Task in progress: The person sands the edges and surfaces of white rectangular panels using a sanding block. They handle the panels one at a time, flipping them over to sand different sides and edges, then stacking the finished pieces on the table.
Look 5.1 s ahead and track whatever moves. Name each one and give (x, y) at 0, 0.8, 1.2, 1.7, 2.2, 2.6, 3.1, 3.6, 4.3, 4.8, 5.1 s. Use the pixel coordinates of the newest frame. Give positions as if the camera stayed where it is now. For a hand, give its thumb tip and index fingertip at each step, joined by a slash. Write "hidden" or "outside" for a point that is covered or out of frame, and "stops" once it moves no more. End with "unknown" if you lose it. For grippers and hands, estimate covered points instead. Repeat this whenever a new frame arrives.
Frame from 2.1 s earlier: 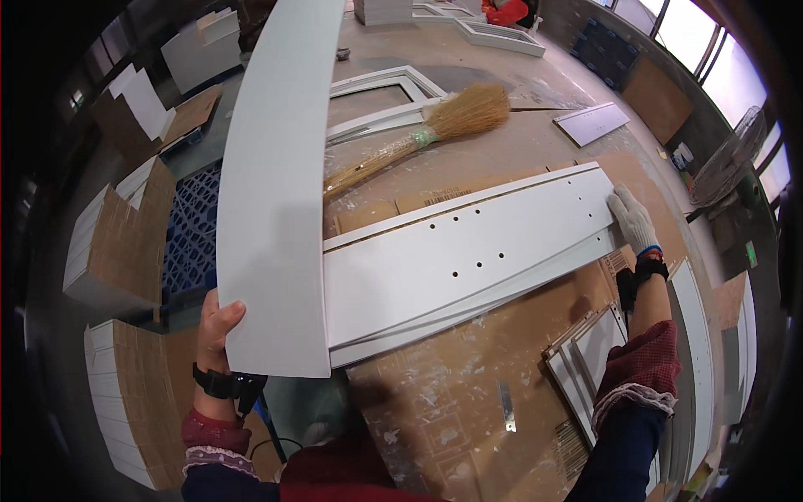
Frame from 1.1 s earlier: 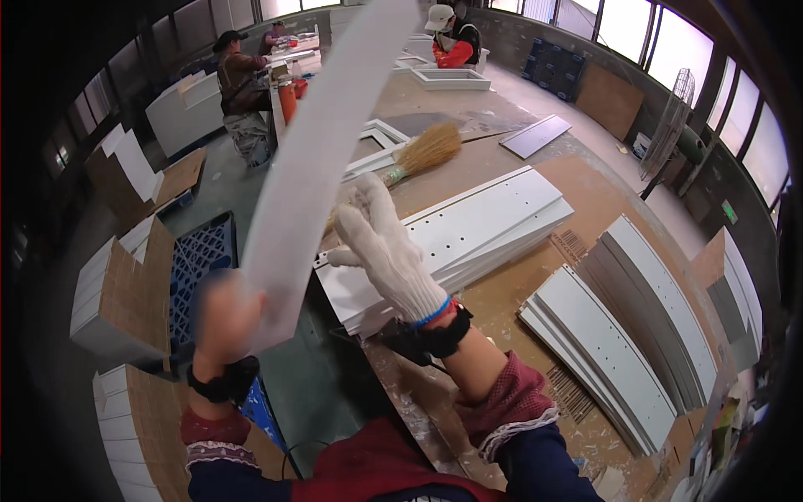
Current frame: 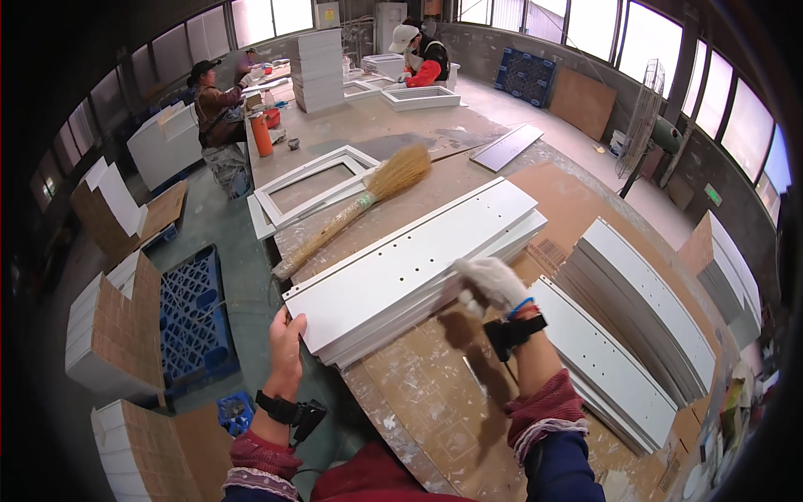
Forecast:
white rectangular panel with drilled holes: (420, 255) (423, 262) (424, 262) (430, 256) (432, 251) (444, 251) (447, 249) (428, 261) (421, 255) (423, 256) (427, 251)
left hand: (300, 312)/(301, 301) (301, 305)/(298, 296) (313, 271)/(308, 266) (333, 287)/(316, 294) (424, 230)/(408, 233) (452, 212)/(445, 218) (454, 219)/(438, 220) (281, 281)/(276, 266) (302, 272)/(318, 279) (302, 273)/(321, 277) (286, 272)/(319, 281)
right hand: (463, 257)/(466, 278) (538, 198)/(546, 205) (487, 273)/(491, 274) (369, 329)/(384, 337) (445, 276)/(467, 289) (466, 282)/(474, 279) (467, 284)/(471, 284) (475, 324)/(480, 324) (330, 364)/(347, 364) (328, 361)/(345, 358) (358, 374)/(363, 369)

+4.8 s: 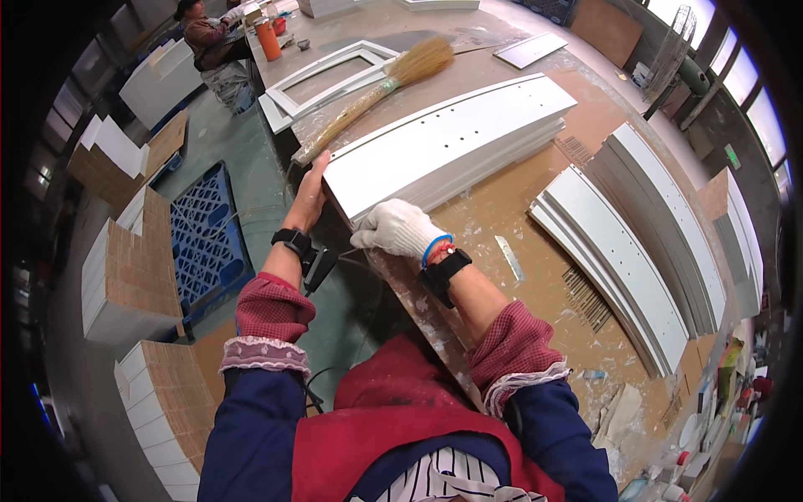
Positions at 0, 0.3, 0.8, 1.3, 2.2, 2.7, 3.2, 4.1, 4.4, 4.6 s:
white rectangular panel with drilled holes: (630, 257) (630, 257) (630, 257) (630, 257) (617, 260) (553, 263) (539, 289) (546, 297) (532, 306) (539, 308)
beige cloth rag: (619, 420) (619, 420) (619, 420) (619, 420) hidden hidden (609, 416) (449, 316) (619, 244) (648, 248)
left hand: (324, 153)/(343, 158) (306, 157)/(340, 165) (307, 175)/(327, 172) (307, 175)/(329, 173) (545, 187)/(539, 182) (439, 219)/(442, 223) (421, 319)/(433, 308) (432, 351)/(442, 334) (421, 365)/(432, 349) (421, 372)/(431, 351)
right hand: (357, 240)/(373, 237) (387, 253)/(391, 250) (371, 244)/(379, 241) (371, 244)/(377, 240) (676, 339)/(677, 351) (648, 298)/(657, 300) (626, 407)/(644, 397) (451, 334)/(448, 317) (613, 254)/(616, 241) (648, 244)/(652, 237)

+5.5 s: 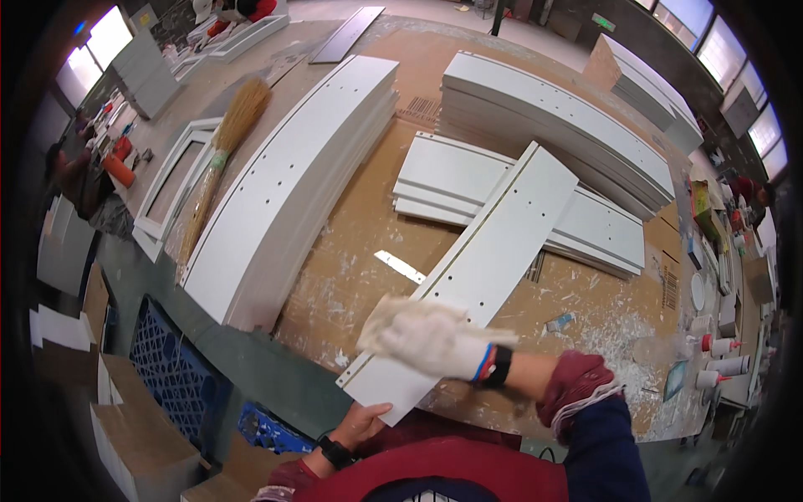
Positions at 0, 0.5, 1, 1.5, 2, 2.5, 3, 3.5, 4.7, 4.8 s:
white rectangular panel with drilled holes: (470, 279) (473, 281) (447, 315) (449, 305) (455, 297) stops
beige cloth rag: (391, 320) (381, 317) (422, 297) (467, 316) (494, 388) (611, 371) stops
small blue sanding block: (560, 323) (560, 323) (560, 323) (560, 323) (560, 323) (558, 323) (409, 371) hidden (556, 327) (555, 327)
left hand: (391, 405)/(394, 379) (399, 396)/(404, 366) (357, 368)/(395, 352) (336, 365)/(392, 347) (334, 369)/(388, 350) (388, 393)/(394, 364) (397, 393)/(399, 361) (398, 389)/(399, 362) (391, 393)/(394, 363) (389, 392)/(392, 364)
right hand: (414, 338)/(404, 333) (416, 323)/(400, 313) (437, 303)/(430, 286) (472, 334)/(458, 315) (514, 393)/(509, 374) (571, 320)/(569, 297) (433, 362)/(411, 346) (335, 374)/(327, 369) (572, 322)/(568, 312) (571, 322)/(568, 311)

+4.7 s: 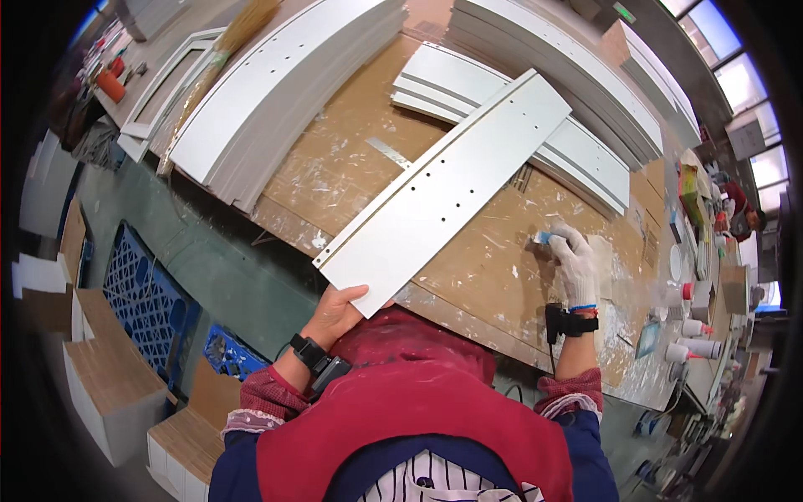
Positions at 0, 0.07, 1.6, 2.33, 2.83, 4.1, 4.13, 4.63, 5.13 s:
white rectangular panel with drilled holes: (442, 191) (443, 193) (441, 194) (429, 167) (433, 171) (415, 154) (416, 154) (415, 164) (417, 165)
left hand: (369, 286)/(373, 258) (367, 285)/(372, 259) (345, 274)/(366, 266) (320, 241)/(341, 220) (327, 247)/(343, 223) (297, 202)/(319, 188) (297, 201)/(318, 188) (304, 222)/(323, 207) (305, 220)/(323, 206)
right hand: (557, 239)/(553, 231) (556, 239)/(553, 231) (455, 311)/(446, 306) (406, 182)/(412, 163) (399, 198)/(404, 181) (346, 238)/(354, 195) (344, 245)/(352, 198) (428, 283)/(427, 239) (350, 282)/(358, 237)

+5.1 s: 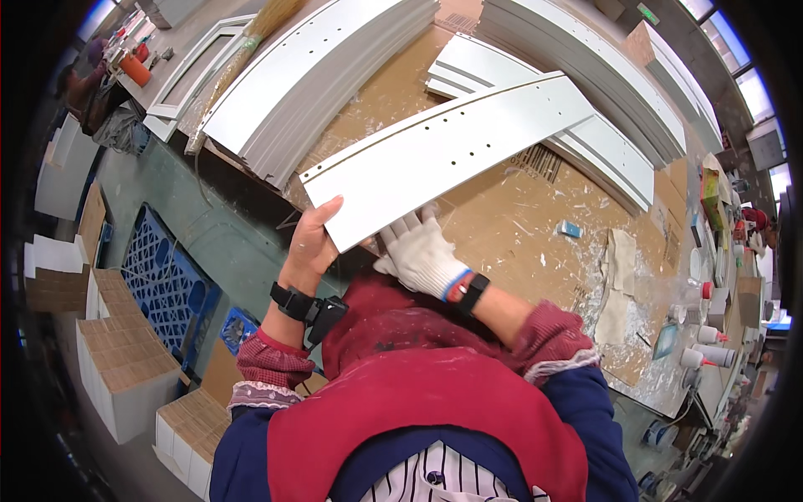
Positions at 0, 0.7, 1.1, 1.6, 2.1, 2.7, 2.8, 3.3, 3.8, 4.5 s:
white rectangular panel with drilled holes: (449, 148) (460, 175) (456, 182) (459, 188) (460, 186) (459, 187) (461, 187) (466, 181) (465, 187) (465, 179)
flat metal scraper blade: hidden (481, 244) (520, 137) (485, 172) (509, 137) (509, 136) (508, 142) hidden hidden hidden
left hand: (337, 197)/(355, 185) (364, 254)/(377, 240) (365, 264)/(372, 252) (367, 268)/(370, 254) (368, 270)/(370, 256) (368, 270)/(370, 256) (367, 270)/(368, 257) (363, 272)/(367, 261) (363, 278)/(365, 265) (367, 269)/(370, 257)
right hand: (378, 263)/(387, 218) (483, 253)/(486, 245) (529, 150)/(526, 142) (494, 180)/(490, 178) (525, 154)/(518, 142) (525, 151)/(517, 141) (525, 157)/(516, 147) (460, 215)/(443, 202) (610, 108)/(611, 106) (427, 299)/(420, 294)

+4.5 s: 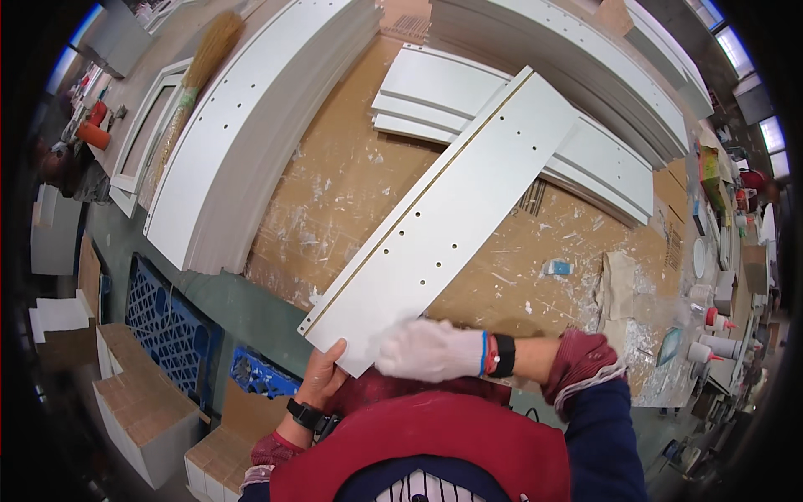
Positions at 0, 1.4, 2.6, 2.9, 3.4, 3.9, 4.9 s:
white rectangular panel with drilled holes: (437, 220) (402, 230) (424, 228) (424, 222) (428, 223) (421, 225) (422, 227)
flat metal scraper blade: hidden (450, 285) (493, 130) (426, 246) (456, 179) hidden hidden
left hand: (344, 339)/(347, 317) (312, 353)/(307, 322) (328, 350)/(343, 331) (332, 345)/(348, 325) (335, 340)/(350, 322) (335, 334)/(352, 317) (335, 332)/(354, 314)
right hand: (408, 361)/(400, 358) (451, 279)/(444, 267) (501, 140)/(506, 137) (442, 257)/(439, 245) (466, 184)/(471, 190) (456, 223)/(456, 219) (478, 232)/(469, 223)

